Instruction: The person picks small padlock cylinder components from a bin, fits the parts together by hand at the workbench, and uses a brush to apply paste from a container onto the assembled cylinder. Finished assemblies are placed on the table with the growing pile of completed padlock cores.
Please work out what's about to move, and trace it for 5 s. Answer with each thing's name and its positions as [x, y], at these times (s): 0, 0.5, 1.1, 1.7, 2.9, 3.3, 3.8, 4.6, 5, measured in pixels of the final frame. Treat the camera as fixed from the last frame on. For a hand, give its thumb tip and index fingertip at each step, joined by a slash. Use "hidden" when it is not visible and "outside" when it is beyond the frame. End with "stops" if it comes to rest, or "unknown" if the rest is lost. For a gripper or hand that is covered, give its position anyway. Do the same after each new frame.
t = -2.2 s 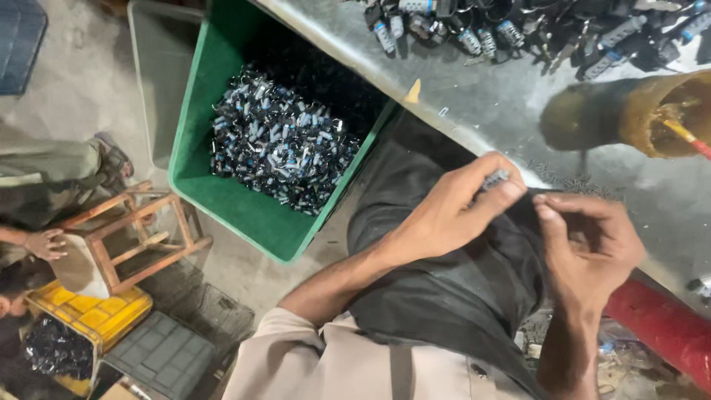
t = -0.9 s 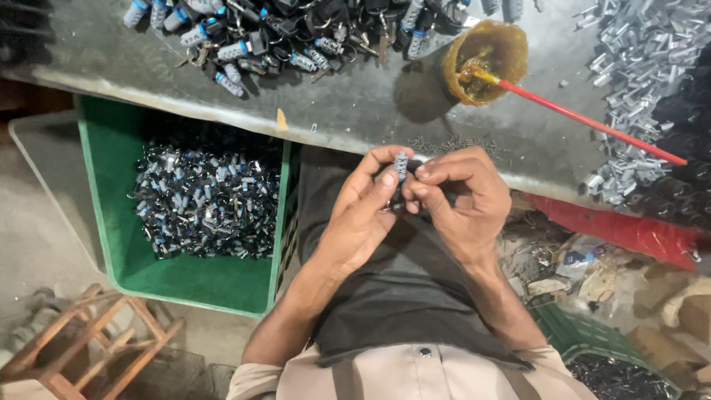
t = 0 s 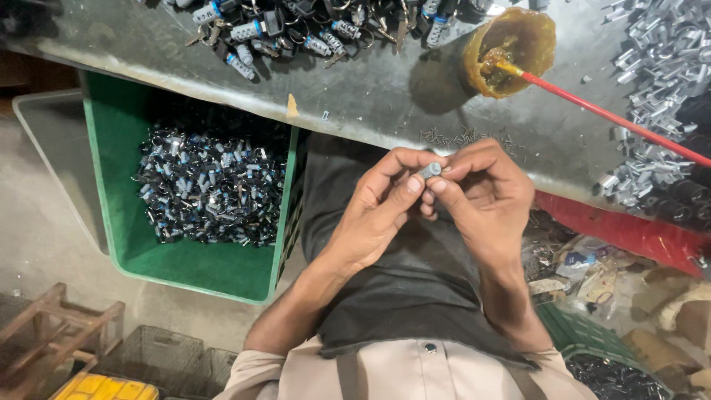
grey and blue lock cylinder with keys: [429, 172] [454, 109] [455, 112] hidden hidden hidden hidden hidden hidden
grey and blue lock cylinder with keys: hidden hidden hidden hidden [426, 173] [429, 177] [428, 179] [435, 184] [442, 161]
left hand: [419, 179]/[437, 163] [434, 122]/[448, 110] [415, 132]/[441, 119] [413, 53]/[397, 34] [415, 179]/[428, 166] [415, 182]/[428, 169] [417, 187]/[428, 171] [426, 189]/[439, 184] [426, 178]/[434, 159]
right hand: [436, 184]/[454, 172] [598, 116]/[614, 108] [576, 124]/[566, 112] [403, 164]/[395, 118] [435, 186]/[449, 180] [438, 192]/[451, 183] [439, 192]/[451, 184] [445, 194]/[466, 183] [582, 104]/[614, 86]

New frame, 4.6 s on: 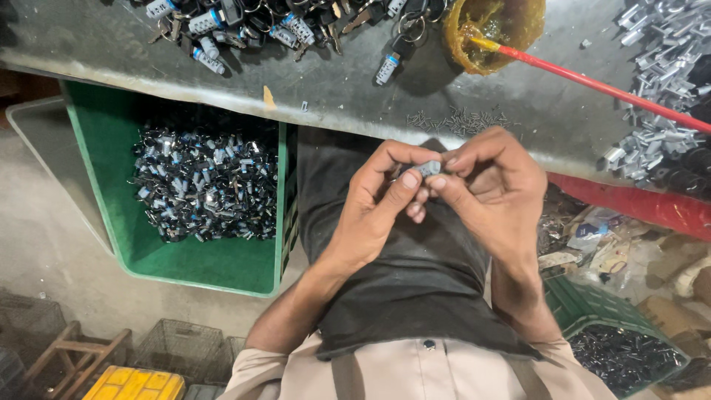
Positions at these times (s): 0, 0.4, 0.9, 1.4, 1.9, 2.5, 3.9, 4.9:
red-handled brush: [591, 84] [613, 71] [639, 68] [618, 82] stops
grey and blue lock cylinder with keys: [427, 170] [429, 146] [457, 81] [418, 131] hidden hidden hidden hidden
grey and blue lock cylinder with keys: [387, 69] [387, 69] [387, 69] [387, 69] [387, 69] [297, 100] [400, 139] [424, 150]
left hand: [416, 176]/[431, 169] [412, 165]/[421, 144] [430, 101]/[445, 91] [388, 139]/[426, 108] [337, 112]/[319, 85] [287, 92]/[315, 98] [416, 141]/[402, 147] [416, 164]/[433, 142]
right hand: [438, 179]/[459, 167] [581, 71]/[616, 48] [692, 77]/[693, 67] [563, 92]/[561, 82] [504, 137]/[508, 108] [373, 147]/[374, 114] [420, 164]/[428, 155] [435, 162]/[451, 160]

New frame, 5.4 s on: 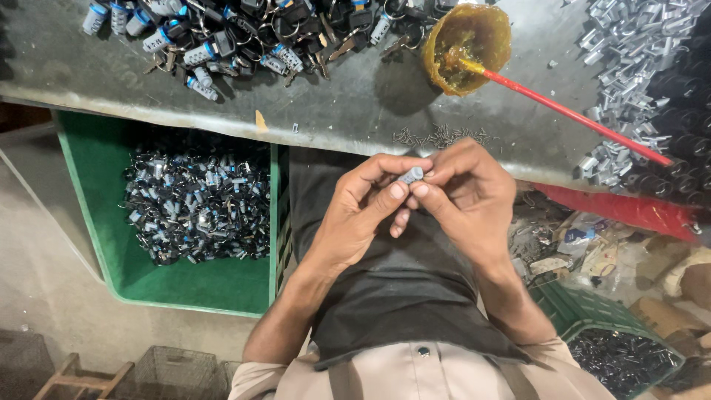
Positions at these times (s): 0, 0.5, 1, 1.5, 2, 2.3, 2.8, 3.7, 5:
red-handled brush: [564, 111] [564, 110] [578, 127] [542, 112] stops
grey and blue lock cylinder with keys: [411, 177] [413, 142] [424, 100] [324, 178] hidden hidden hidden hidden hidden
grey and blue lock cylinder with keys: [380, 29] [380, 29] [380, 29] [380, 29] [382, 38] [383, 43] [378, 170] [378, 116] [404, 176]
left hand: [404, 185]/[422, 166] [401, 156]/[409, 139] [401, 114]/[416, 103] [320, 185]/[336, 160] [388, 55]/[375, 36] [378, 52]/[368, 29] [404, 173]/[405, 175] [386, 119]/[373, 120] [394, 178]/[411, 170]
right hand: [419, 187]/[437, 178] [567, 102]/[602, 85] [631, 125]/[628, 122] [444, 166]/[445, 142] [390, 168]/[399, 144] [390, 168]/[383, 138] [423, 183]/[435, 173] [399, 134]/[405, 125] [410, 184]/[434, 165]

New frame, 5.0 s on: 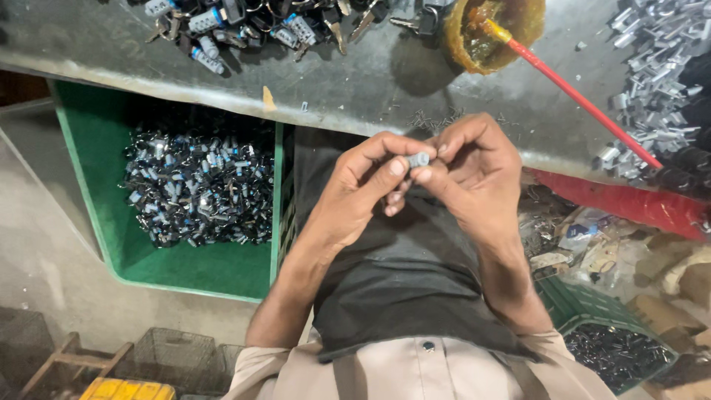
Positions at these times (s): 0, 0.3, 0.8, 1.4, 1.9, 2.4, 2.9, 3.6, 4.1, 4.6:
red-handled brush: [572, 94] [572, 94] [609, 95] [607, 82] stops
grey and blue lock cylinder with keys: [417, 161] [421, 122] [449, 67] hidden hidden hidden hidden hidden hidden hidden
black-headed keys on a ring: [428, 22] [428, 22] [428, 22] [428, 22] [397, 43] [423, 134] [382, 194] [440, 209] [424, 205] [439, 211]
left hand: [407, 163]/[424, 156] [405, 139]/[414, 118] [419, 81]/[437, 74] [256, 167]/[250, 142] [384, 60]/[372, 45] [377, 117]/[367, 104] outside outside [311, 43]/[342, 16] unknown
right hand: [423, 171]/[449, 151] [542, 109]/[579, 89] [629, 98]/[621, 97] [413, 158]/[414, 121] [398, 153]/[395, 139] [453, 144]/[435, 161] [404, 178]/[381, 189] [454, 197]/[434, 201] [436, 187]/[420, 200] [460, 200]/[444, 209]

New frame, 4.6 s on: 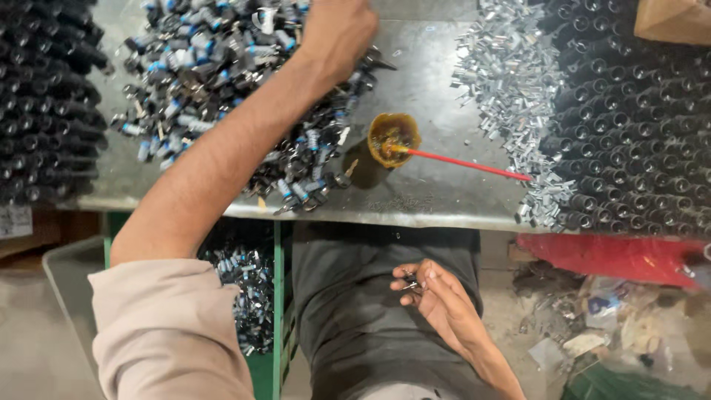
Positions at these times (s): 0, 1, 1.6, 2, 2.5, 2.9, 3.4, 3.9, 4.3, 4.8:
red-handled brush: [461, 163] [461, 163] [461, 163] [461, 163] [461, 163] [461, 163] [461, 163] [461, 163] [461, 163] [485, 170]
black-headed keys on a ring: [412, 283] [548, 259] hidden hidden hidden hidden hidden hidden hidden hidden
grey and blue lock cylinder with keys: hidden [326, 99] [352, 263] [399, 246] [397, 253] [397, 257] [398, 258] [398, 259] [406, 268] [388, 177]
right hand: [430, 272]/[421, 282] [575, 243]/[556, 244] [688, 216]/[652, 226] [422, 258]/[429, 251] [409, 263]/[419, 257] [410, 265]/[422, 259] [410, 266]/[421, 259] [410, 263]/[424, 257] [411, 268]/[429, 224] [516, 170]/[518, 167]

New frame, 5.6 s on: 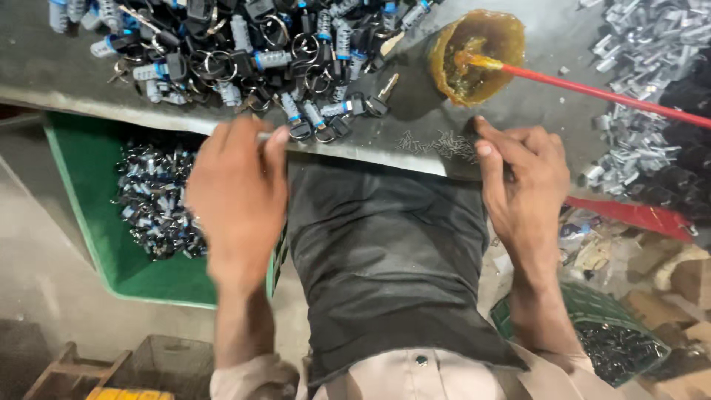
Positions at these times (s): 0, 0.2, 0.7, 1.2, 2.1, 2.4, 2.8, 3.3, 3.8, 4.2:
red-handled brush: [591, 91] [591, 91] [591, 91] [591, 91] [591, 91] [607, 93] [612, 126] [590, 103] stops
grey and blue lock cylinder with keys: [291, 108] [300, 96] [317, 160] [325, 165] [400, 203] [420, 152] [437, 100] hidden hidden hidden
left hand: [279, 139]/[261, 141] [313, 102]/[286, 105] [329, 172]/[329, 150] [326, 173]/[335, 147] [389, 203]/[409, 190] [399, 167]/[411, 147] [410, 118]/[428, 107] [268, 212]/[277, 195] [350, 120]/[347, 101] [343, 126]/[341, 99]
right hand: [483, 146]/[482, 128] [474, 138]/[472, 121] [483, 139]/[480, 120] [384, 174]/[386, 137] [410, 212]/[433, 182] [561, 107]/[607, 84] [639, 119]/[629, 113] [456, 172]/[456, 149] [399, 162]/[397, 128] [386, 164]/[383, 136]

